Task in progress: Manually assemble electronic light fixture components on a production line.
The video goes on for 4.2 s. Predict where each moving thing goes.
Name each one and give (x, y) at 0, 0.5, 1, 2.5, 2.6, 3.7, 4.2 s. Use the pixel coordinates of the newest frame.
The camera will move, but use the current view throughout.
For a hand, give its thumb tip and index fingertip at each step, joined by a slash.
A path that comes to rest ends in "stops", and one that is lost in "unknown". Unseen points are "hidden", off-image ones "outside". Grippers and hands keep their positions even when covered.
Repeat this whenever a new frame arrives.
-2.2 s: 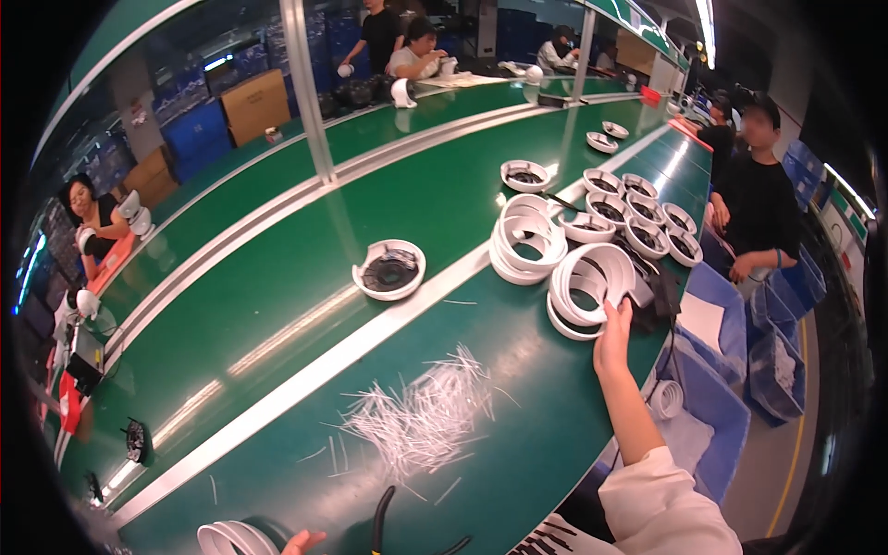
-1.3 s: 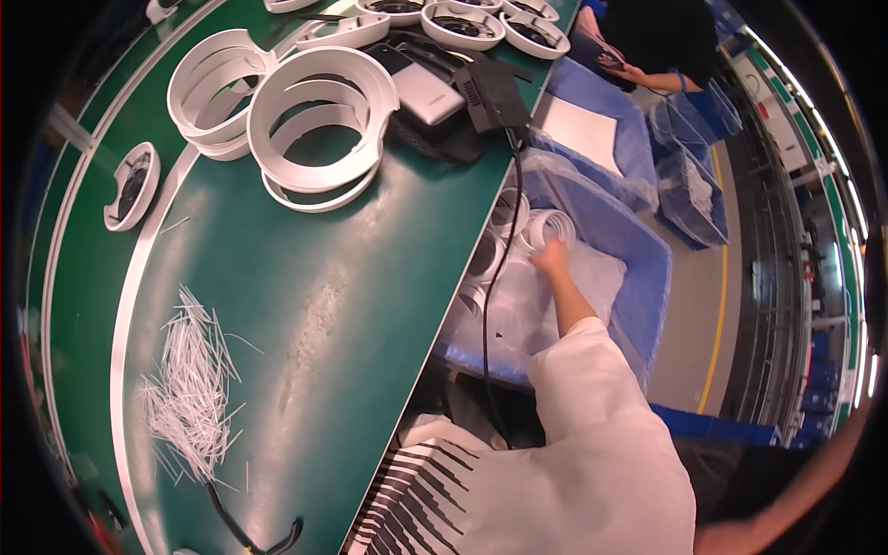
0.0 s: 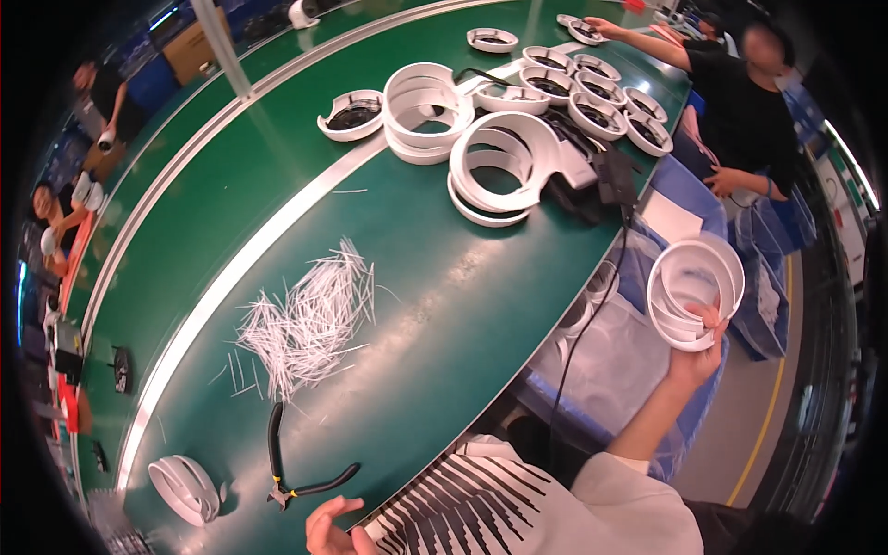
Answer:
stack of white plastic rings: (695, 291) (579, 257) (558, 244) (602, 246) (583, 257) (584, 239) (578, 226)
white plastic ring: hidden hidden hidden (514, 195) (562, 197) hidden hidden
black disc with circuit board: (121, 369) (121, 369) (121, 369) (121, 369) (121, 369) (121, 369) (153, 295)
left hand: (356, 529)/(324, 510) (334, 530)/(300, 513) (493, 348)/(520, 310) (473, 298)/(494, 295) (517, 299)/(528, 294) (578, 315)/(587, 293) (210, 270)/(185, 248)
right hand: (725, 326)/(717, 291) (624, 276)/(606, 256) (583, 273)/(607, 264) (606, 294)/(607, 291) (602, 310)/(605, 310) (558, 293)/(577, 268) (556, 317)/(625, 293)

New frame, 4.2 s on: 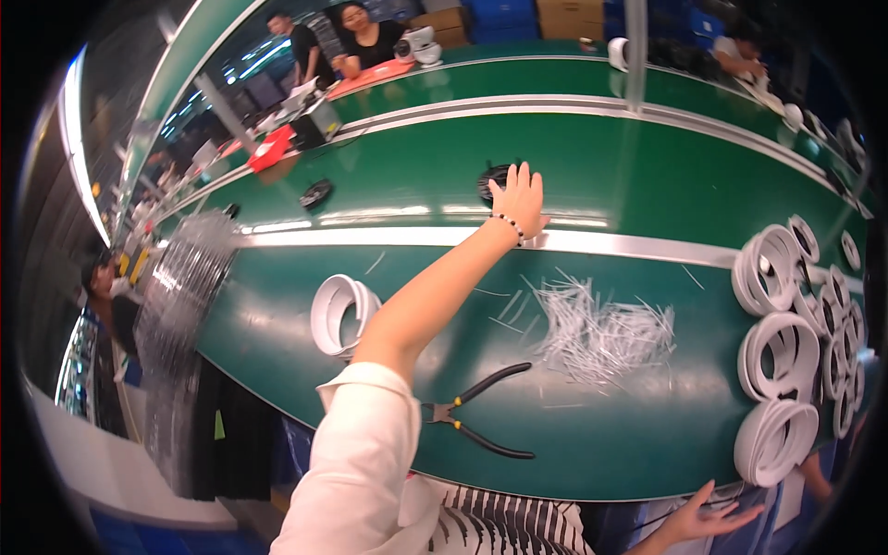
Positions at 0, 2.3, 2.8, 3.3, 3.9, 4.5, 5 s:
black disc with circuit board: (498, 185) hidden hidden (308, 276) stops
black disc with circuit board: (316, 194) hidden hidden (272, 304) (250, 287) stops
right hand: (720, 482)/(759, 503) (552, 466)/(580, 456) (702, 525)/(709, 518) (668, 475)/(677, 464) (691, 441)/(701, 432) (723, 407)/(734, 400) (749, 386)/(761, 382)

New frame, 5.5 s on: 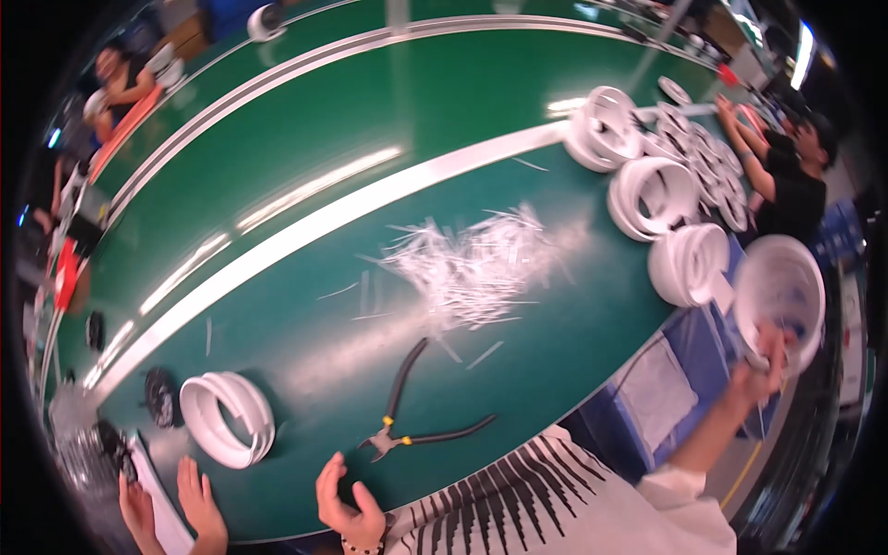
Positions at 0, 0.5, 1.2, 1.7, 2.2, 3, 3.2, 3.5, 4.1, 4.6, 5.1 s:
stack of white plastic rings: (778, 302) (569, 134) (553, 150) stops
stack of white plastic rings: hidden hidden hidden hidden hidden hidden hidden (766, 373) (601, 206) (597, 235) (596, 231)
left hand: (355, 488)/(337, 465) (350, 489)/(329, 465) (350, 490)/(332, 466) (340, 492)/(318, 476) (351, 478)/(347, 462) (373, 482)/(369, 468) (370, 494)/(365, 482) (373, 493)/(362, 477) (369, 497)/(353, 479) stops
right hand: (762, 342)/(770, 324) (588, 150)/(583, 145) (560, 159)/(579, 158) (745, 334)/(746, 319) (564, 318)/(564, 302) (592, 305)/(597, 298) (680, 356)/(687, 357) (761, 385)/(765, 360) (622, 231)/(608, 223) (615, 255)/(634, 235) (571, 271)/(590, 242)

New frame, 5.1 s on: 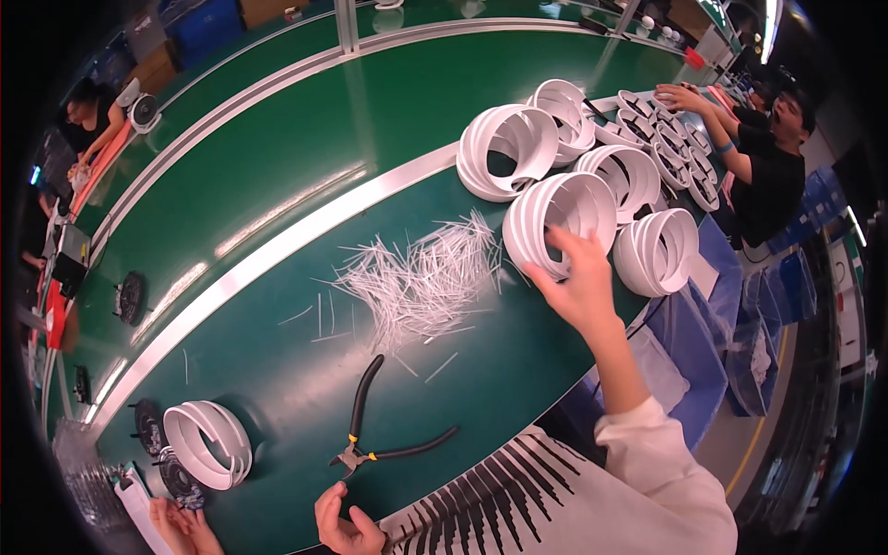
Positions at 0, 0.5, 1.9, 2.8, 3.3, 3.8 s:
left hand: (350, 509)/(333, 491) (347, 510)/(332, 493) (390, 490)/(379, 472) (378, 502)/(392, 503) (370, 467)/(377, 456) (198, 208)/(197, 180)
right hand: (534, 268)/(552, 237) (543, 268)/(547, 250) (614, 314)/(612, 301) (636, 312)/(625, 300) (626, 311)/(653, 295) (635, 323)/(669, 308)

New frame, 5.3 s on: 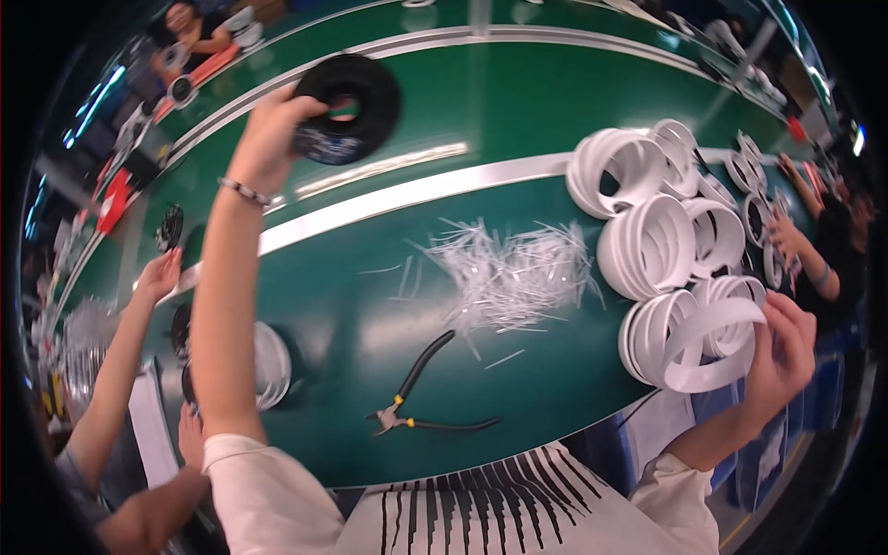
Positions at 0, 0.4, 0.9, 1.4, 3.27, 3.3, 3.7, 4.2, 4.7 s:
white plastic ring: (713, 345) (428, 402) (401, 413) (466, 314) (349, 347) (350, 349) (355, 337) (370, 345) (402, 178)
black disc with circuit board: (344, 108) (302, 322) (258, 337) (262, 335) (346, 346) (347, 348) (353, 338) (364, 335) (393, 179)
left hand: (317, 106)/(322, 93) (280, 281)/(312, 249) (301, 339)/(274, 282) (277, 325)/(295, 271) (300, 278)/(396, 269) (303, 279)/(397, 272) (337, 299)/(386, 278) (343, 281)/(398, 298) (323, 164)/(346, 170)
right hand: (757, 317)/(762, 305) (444, 431)/(430, 418) (442, 448)/(424, 348) (477, 400)/(493, 262) (405, 394)/(388, 256) (407, 397)/(386, 260) (384, 383)/(421, 258) (412, 355)/(395, 329) (607, 385)/(644, 373)

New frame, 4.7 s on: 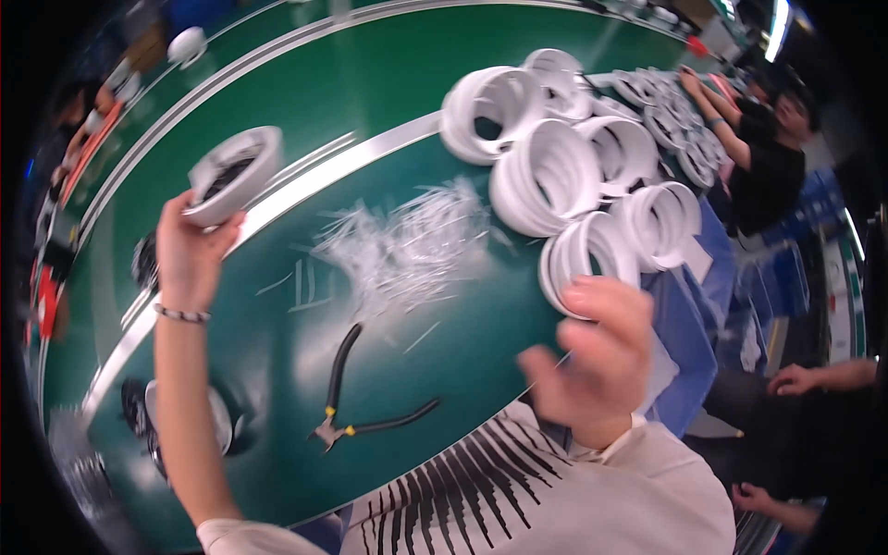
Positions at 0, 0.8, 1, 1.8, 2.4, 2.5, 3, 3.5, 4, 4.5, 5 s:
white plastic ring: (233, 176) (242, 121) stops
black disc with circuit board: (229, 180) (242, 121) stops
white plastic ring: hidden (599, 235) (351, 360) (321, 387) (310, 265) (299, 286) (298, 295) (288, 322) (294, 334) (264, 210) (237, 177)
black disc with circuit board: (146, 259) (177, 239) (193, 232) (200, 254) (285, 266) (289, 279) (283, 299) (286, 319) (296, 329) (267, 216) (235, 180)
left hand: (192, 190)/(217, 189) (160, 221)/(149, 215) (175, 233)/(162, 223) (137, 255)/(174, 230) (245, 334)/(252, 257) (226, 302)/(269, 257) (251, 308)/(277, 268) (229, 292)/(282, 258) (210, 313)/(292, 277) (201, 216)/(225, 195) (201, 180)/(204, 190)
right hand: (527, 336)/(561, 312) (605, 331)/(604, 316) (416, 404)/(421, 365) (350, 432)/(295, 332) (314, 345)/(353, 179) (320, 364)/(326, 194) (317, 372)/(331, 203) (313, 390)/(308, 221) (334, 392)/(286, 251) (307, 363)/(314, 245) (340, 392)/(311, 351)

